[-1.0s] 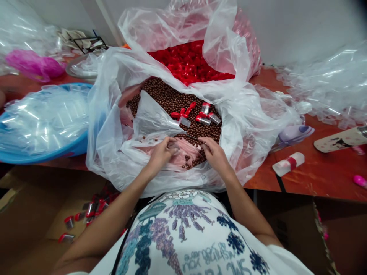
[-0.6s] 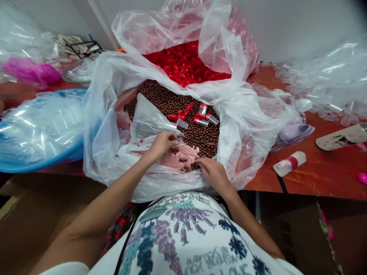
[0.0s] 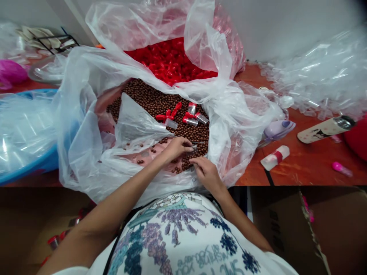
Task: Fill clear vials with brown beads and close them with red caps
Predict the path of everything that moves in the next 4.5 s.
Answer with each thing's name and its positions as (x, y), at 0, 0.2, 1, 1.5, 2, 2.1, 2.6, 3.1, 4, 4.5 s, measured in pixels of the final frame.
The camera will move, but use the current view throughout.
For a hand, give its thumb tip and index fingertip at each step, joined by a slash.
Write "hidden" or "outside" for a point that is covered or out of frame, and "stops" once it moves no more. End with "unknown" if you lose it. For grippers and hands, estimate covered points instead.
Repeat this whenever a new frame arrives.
clear plastic vial: (192, 148) (195, 150) (170, 146) (157, 150) (156, 153) (154, 153) (160, 153) (164, 156) (166, 165) (166, 166)
red flip cap: (161, 118) (161, 118) (161, 118) (161, 118) (162, 122) (165, 120) (162, 142) (161, 149) (168, 154) (166, 158)
left hand: (193, 150)/(193, 147) (197, 151)/(196, 148) (168, 154)/(169, 141) (153, 157)/(152, 147) (151, 159)/(152, 148) (150, 159)/(151, 149) (154, 157)/(157, 148) (158, 160)/(159, 149) (159, 152)/(168, 148) (162, 151)/(169, 156)
right hand: (197, 166)/(188, 162) (209, 162)/(205, 158) (191, 128)/(185, 125) (164, 129)/(166, 124) (165, 123)/(163, 119) (165, 124)/(163, 119) (168, 146)/(162, 139) (159, 168)/(159, 145) (170, 159)/(172, 143) (161, 176)/(161, 151)

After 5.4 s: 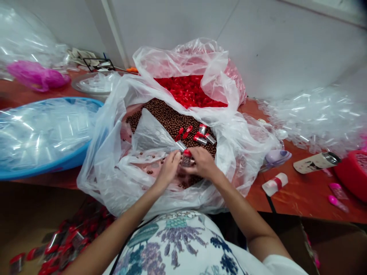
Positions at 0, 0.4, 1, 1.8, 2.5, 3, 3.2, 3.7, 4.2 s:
clear plastic vial: (186, 160) (203, 141) stops
red flip cap: (187, 153) (208, 137) stops
clear plastic vial: hidden (176, 157) (191, 165) (202, 170) (173, 160) (172, 160) (173, 161) (158, 155) (161, 158)
red flip cap: (188, 131) (188, 131) (188, 131) (188, 131) (188, 131) (188, 131) (188, 131) (185, 136) (182, 138)
left hand: (179, 155)/(181, 152) (179, 157)/(181, 152) (190, 164)/(191, 161) (201, 167)/(199, 166) (172, 168)/(173, 159) (170, 168)/(172, 158) (170, 169)/(172, 159) (158, 162)/(157, 154) (160, 166)/(160, 158)
right hand: (185, 166)/(188, 149) (217, 139)/(212, 134) (212, 158)/(205, 155) (216, 156)/(209, 153) (180, 158)/(178, 158) (177, 164)/(177, 160) (178, 166)/(180, 161) (190, 136)/(183, 133) (181, 143)/(180, 141)

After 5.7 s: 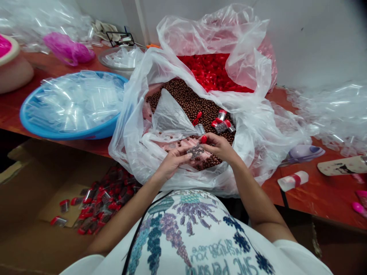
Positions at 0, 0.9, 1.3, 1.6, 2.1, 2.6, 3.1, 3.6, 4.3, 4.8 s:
clear plastic vial: (196, 152) (193, 149) (195, 152) (195, 153) (197, 156) (198, 154) (199, 156) (198, 157) (193, 164) (195, 161)
red flip cap: (204, 140) (210, 142) (207, 141) (206, 139) (196, 144) (196, 142) (196, 145) (196, 147) (193, 155) (194, 152)
left hand: (193, 155)/(196, 148) (193, 154)/(194, 146) (194, 155)/(197, 149) (196, 157)/(199, 151) (196, 158)/(199, 152) (196, 157)/(200, 151) (197, 159)/(199, 151) (188, 145)/(196, 151) (196, 147)/(200, 156) (198, 145)/(200, 149)
right hand: (202, 147)/(200, 144) (211, 139)/(207, 133) (210, 143)/(207, 134) (210, 140)/(207, 132) (203, 149)/(198, 142) (205, 145)/(200, 142) (204, 146)/(199, 144) (193, 163)/(198, 144) (192, 172)/(195, 150) (197, 168)/(201, 145)

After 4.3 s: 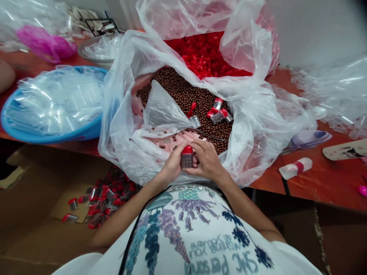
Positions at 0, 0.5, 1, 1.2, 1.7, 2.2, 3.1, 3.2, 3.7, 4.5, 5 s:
clear plastic vial: (217, 118) (217, 118) (209, 121) (207, 120) (195, 121) (178, 136) (176, 142) (177, 145) (177, 146) (90, 173) hidden
red flip cap: (224, 113) (224, 113) (216, 117) (210, 118) (194, 119) (175, 122) (176, 130) (177, 132) (178, 136) (78, 155) hidden
clear plastic vial: (187, 160) (189, 156) (198, 127) (207, 125) (198, 126) (175, 143) (171, 147) (171, 149) (170, 154) (95, 183) hidden
red flip cap: (187, 150) (189, 146) (201, 126) (213, 124) (205, 124) (193, 129) (167, 137) (169, 140) (169, 146) (75, 162) hidden
bead-filled vial with red cap: (228, 117) (228, 117) (224, 111) (224, 112) (214, 120) (183, 158) (174, 168) (173, 172) (172, 178) (183, 158) (174, 162)
left hand: (189, 141)/(194, 150) (191, 139)/(194, 142) (209, 127)/(208, 118) (211, 129)/(211, 117) (199, 124)/(199, 123) (179, 126)/(179, 127) (179, 134)/(178, 136) (179, 137)/(178, 139) (179, 143)/(178, 141) (83, 166)/(92, 156) (111, 187)/(109, 186)
right hand: (186, 167)/(188, 145) (191, 163)/(195, 139) (219, 122)/(217, 114) (223, 120)/(217, 115) (215, 127)/(215, 112) (179, 166)/(179, 159) (171, 175)/(173, 173) (170, 178)/(172, 175) (168, 185)/(169, 180) (175, 166)/(176, 150) (169, 174)/(171, 157)

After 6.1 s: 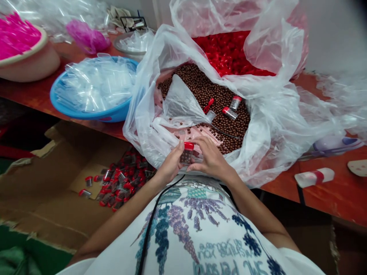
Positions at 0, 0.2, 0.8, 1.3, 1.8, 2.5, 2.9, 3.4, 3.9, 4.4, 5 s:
bead-filled vial with red cap: (188, 153) (189, 153) (188, 155) (187, 154) (184, 153) (187, 151) (187, 151) (214, 134) (217, 140) (214, 143) (213, 147)
left hand: (185, 142)/(193, 146) (190, 144)/(194, 145) (190, 141)/(194, 150) (183, 139)/(195, 146) (182, 139)/(192, 148) (185, 140)/(190, 140) (185, 138)/(191, 141) (215, 139)/(214, 128) (215, 139)/(218, 134) (209, 142)/(208, 138) (205, 149)/(209, 143)
right hand: (188, 170)/(190, 142) (187, 166)/(189, 142) (187, 165)/(189, 146) (186, 166)/(187, 144) (184, 167)/(187, 143) (186, 165)/(191, 141) (186, 167)/(190, 141) (207, 148)/(215, 127) (224, 139)/(220, 133) (226, 143)/(223, 136) (223, 152)/(224, 144)

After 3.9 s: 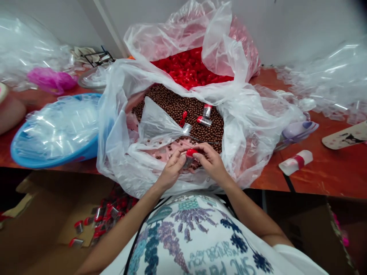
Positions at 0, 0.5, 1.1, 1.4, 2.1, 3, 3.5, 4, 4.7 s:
bead-filled vial with red cap: (190, 157) (188, 160) (186, 166) (186, 165) (185, 167) (183, 167) (180, 175) (181, 169) (173, 166)
left hand: (187, 156)/(191, 150) (182, 161)/(183, 156) (180, 169)/(184, 161) (180, 167)/(184, 160) (185, 173)/(185, 156) (183, 166)/(179, 151) (180, 158)/(185, 169) (177, 158)/(189, 156) (177, 166)/(174, 152)
right hand: (196, 154)/(191, 149) (197, 159)/(195, 151) (195, 169)/(194, 161) (194, 165)/(195, 156) (191, 167)/(183, 159) (182, 177)/(182, 157) (179, 185)/(177, 165) (180, 184)/(180, 153) (174, 185)/(174, 158)

